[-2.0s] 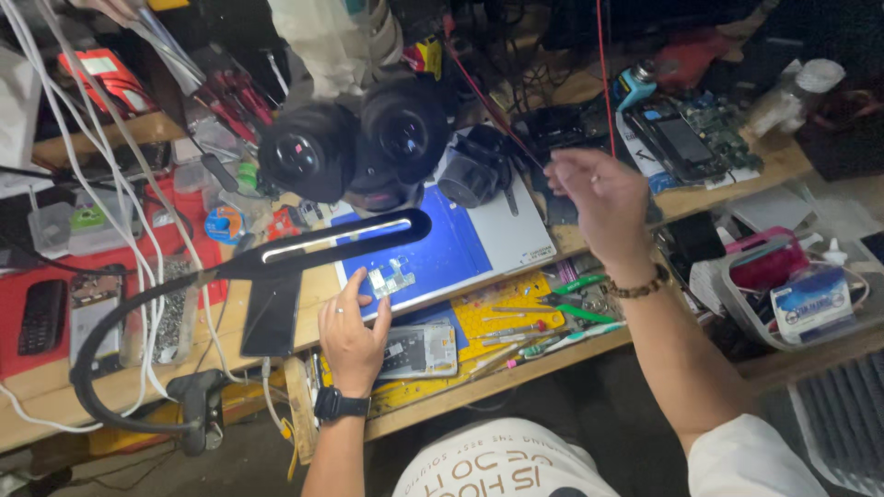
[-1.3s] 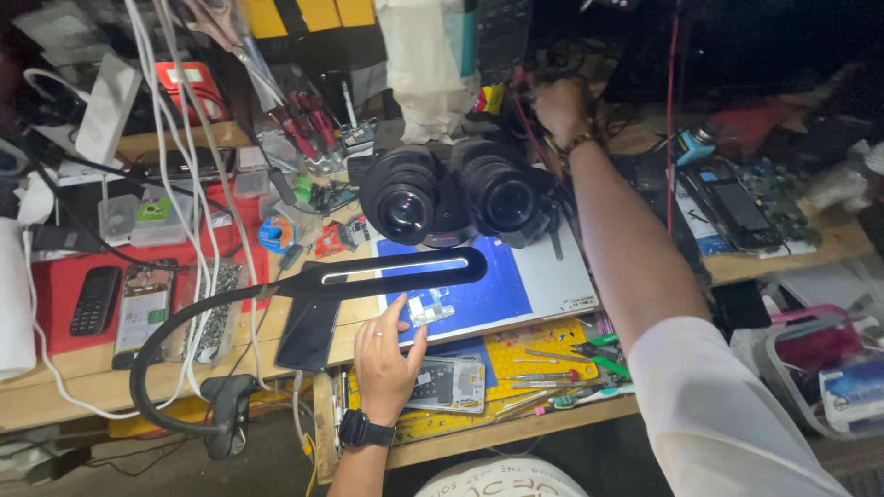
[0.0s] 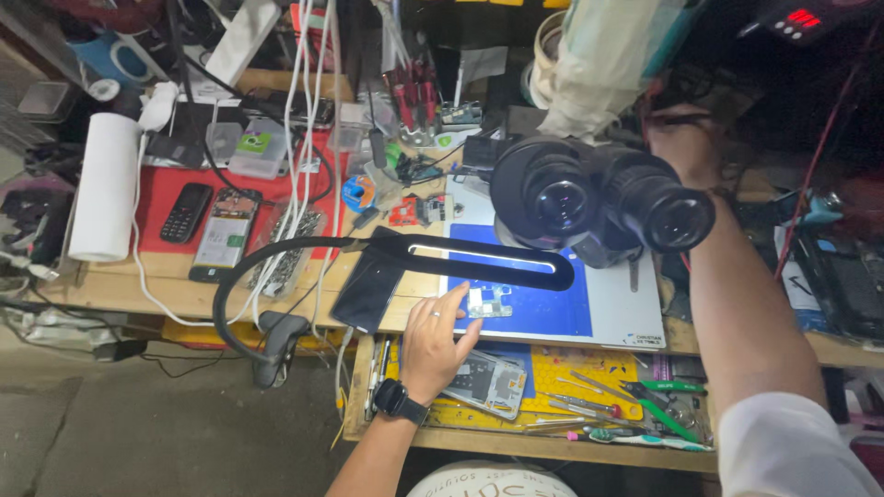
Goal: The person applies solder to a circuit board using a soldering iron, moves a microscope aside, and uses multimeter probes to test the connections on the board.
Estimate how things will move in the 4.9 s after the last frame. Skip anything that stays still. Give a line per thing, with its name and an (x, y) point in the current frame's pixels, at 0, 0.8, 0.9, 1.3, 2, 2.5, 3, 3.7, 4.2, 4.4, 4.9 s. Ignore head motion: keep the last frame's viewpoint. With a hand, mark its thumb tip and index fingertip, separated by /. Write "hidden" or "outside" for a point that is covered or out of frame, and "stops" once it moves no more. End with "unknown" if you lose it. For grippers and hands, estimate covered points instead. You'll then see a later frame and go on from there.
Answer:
green-handled soldering iron: hidden (642, 398) (612, 380) (568, 342) (555, 345) (546, 350) (545, 344) (545, 344) (552, 340) (559, 331) (580, 402)
left hand: (478, 323)/(466, 284) (480, 323)/(468, 287) (478, 326)/(466, 290) (481, 319)/(475, 286) (477, 312)/(468, 283) (480, 313)/(473, 294) (481, 313)/(472, 294) (480, 311)/(474, 298) (478, 307)/(467, 284) (470, 330)/(457, 304) (283, 415)/(279, 403)
right hand: (646, 118)/(651, 122) (622, 378)/(618, 368) (577, 362)/(574, 351) (536, 326)/(539, 316) (524, 325)/(535, 318) (519, 331)/(527, 320) (523, 330)/(532, 322) (521, 328)/(530, 319) (527, 322)/(535, 313) (535, 315)/(542, 305) (557, 387)/(557, 372)

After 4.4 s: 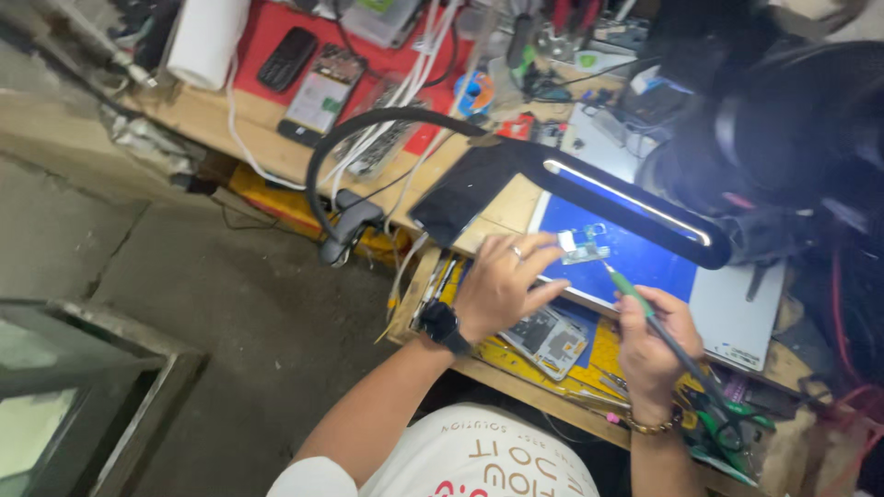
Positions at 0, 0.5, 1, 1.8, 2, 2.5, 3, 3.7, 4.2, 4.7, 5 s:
green-handled soldering iron: (652, 322) (640, 399) (637, 398) (638, 413) (638, 413) (638, 421) (633, 426) (642, 394) (631, 350) (645, 404) (645, 422)
blue and orange solder spool: (474, 92) (474, 92) (474, 92) (474, 92) (474, 92) (474, 92) (492, 139) (525, 220) (535, 297) (469, 254) (495, 241)
left hand: (560, 287)/(556, 254) (331, 303)/(329, 291) (345, 239)/(334, 224) (350, 244)/(346, 240) (356, 288)/(355, 284) (500, 138)/(498, 126) (488, 104)/(485, 78) (551, 239)/(530, 198) (537, 322)/(549, 271) (488, 278)/(469, 235) (509, 258)/(505, 215)
right hand: (631, 295)/(642, 287) (618, 375)/(623, 360) (622, 381)/(624, 371) (614, 392)/(619, 374) (614, 394)/(620, 377) (615, 398)/(617, 382) (610, 406)/(614, 390) (613, 382)/(621, 356) (588, 320)/(604, 309) (610, 372)/(624, 365) (618, 397)/(629, 389)

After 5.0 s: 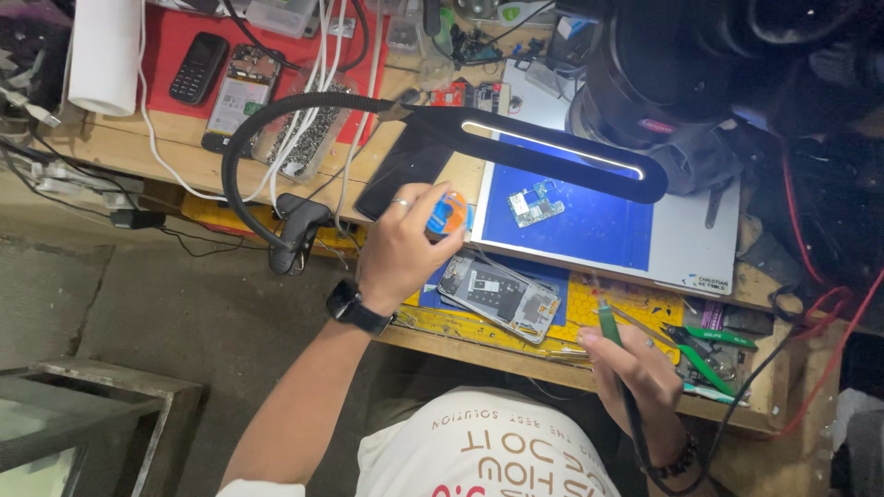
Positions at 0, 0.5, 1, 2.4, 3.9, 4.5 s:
green-handled soldering iron: (617, 364) (583, 361) (577, 340) (567, 322) (575, 335) (563, 322)
blue and orange solder spool: (446, 214) (460, 171) stops
black smartphone: (405, 168) (405, 168) (405, 168) (401, 151) (404, 141) (394, 132)
left hand: (460, 228)/(447, 185) (458, 219)/(464, 178) (510, 305)/(513, 295) (422, 188)/(382, 144) (424, 167)/(386, 134) (510, 337)/(513, 308)
right hand: (590, 345)/(595, 336) (549, 341)/(558, 328) (541, 317)/(557, 310) (530, 307)/(547, 299) (538, 315)/(554, 306) (525, 311)/(542, 302)

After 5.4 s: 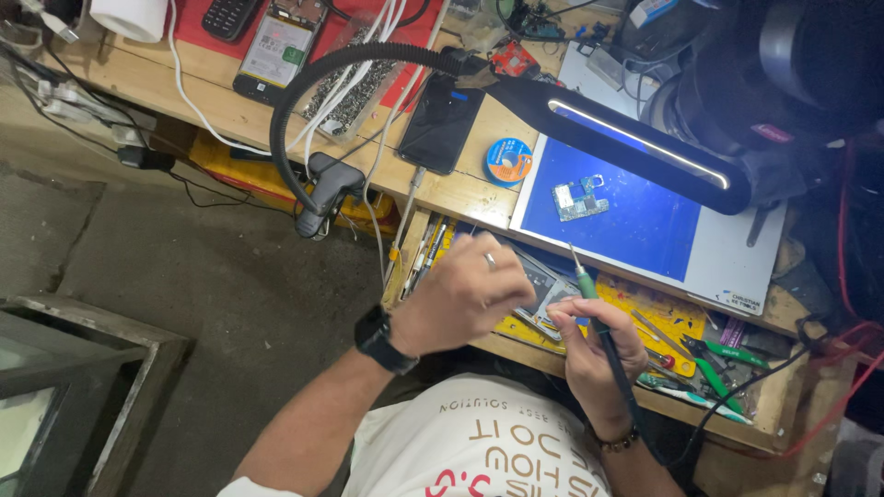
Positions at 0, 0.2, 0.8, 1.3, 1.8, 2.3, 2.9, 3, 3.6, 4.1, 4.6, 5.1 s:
green-handled soldering iron: (599, 323) (617, 328) (620, 343) (614, 352) (614, 360) (612, 360) (619, 357) (624, 356) (621, 350) (623, 352) (683, 308) (661, 287)
small translucent flux container: (478, 36) (478, 36) (485, 18) (485, 24) hidden hidden (518, 85) (518, 86) stops
left hand: (521, 290)/(517, 289) (481, 172)/(481, 175) (498, 39)/(469, 14) (506, 74)/(478, 64) (519, 130)/(491, 121) (477, 124)/(468, 116) (481, 125)/(479, 119) (481, 124)/(475, 120) (498, 109)/(485, 104) (504, 116)/(496, 107) (579, 232)/(575, 226) (573, 233)/(573, 229)
right hand: (557, 317)/(578, 303) (570, 314)/(593, 301) (579, 333)/(601, 322) (573, 339)/(595, 327) (571, 345)/(593, 334) (571, 345)/(589, 333) (578, 342)/(599, 329) (583, 340)/(604, 329) (582, 336)/(600, 325) (585, 336)/(603, 326) (654, 284)/(657, 267) (623, 259)/(638, 251)

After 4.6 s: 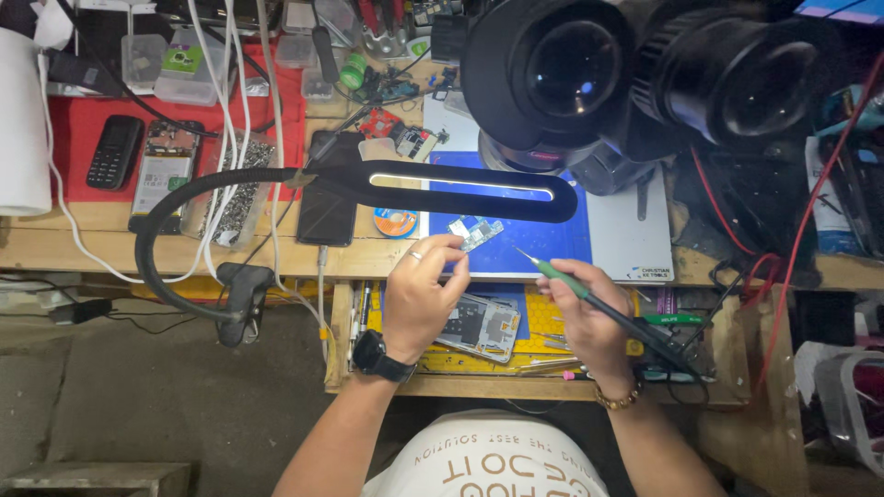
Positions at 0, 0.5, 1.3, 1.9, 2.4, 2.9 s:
green-handled soldering iron: (586, 295) (559, 282) (552, 286) (537, 296) stops
right hand: (554, 282)/(553, 265) (519, 267)/(530, 256) (519, 270)/(531, 259) (512, 280)/(518, 266) (511, 282)/(513, 266) (513, 284)/(508, 270)

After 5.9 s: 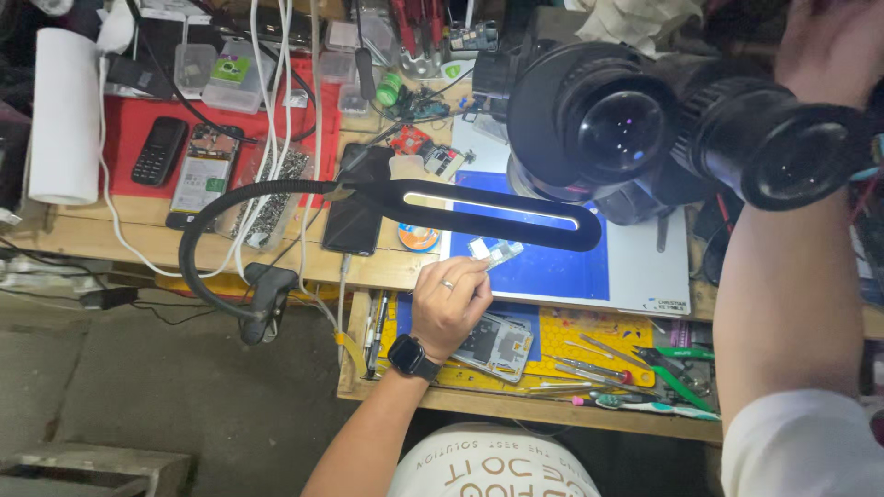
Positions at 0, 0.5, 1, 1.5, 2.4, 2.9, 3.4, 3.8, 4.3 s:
green-handled soldering iron: hidden (837, 316) (546, 245) (548, 249) (552, 255) (565, 321) (554, 322) stops

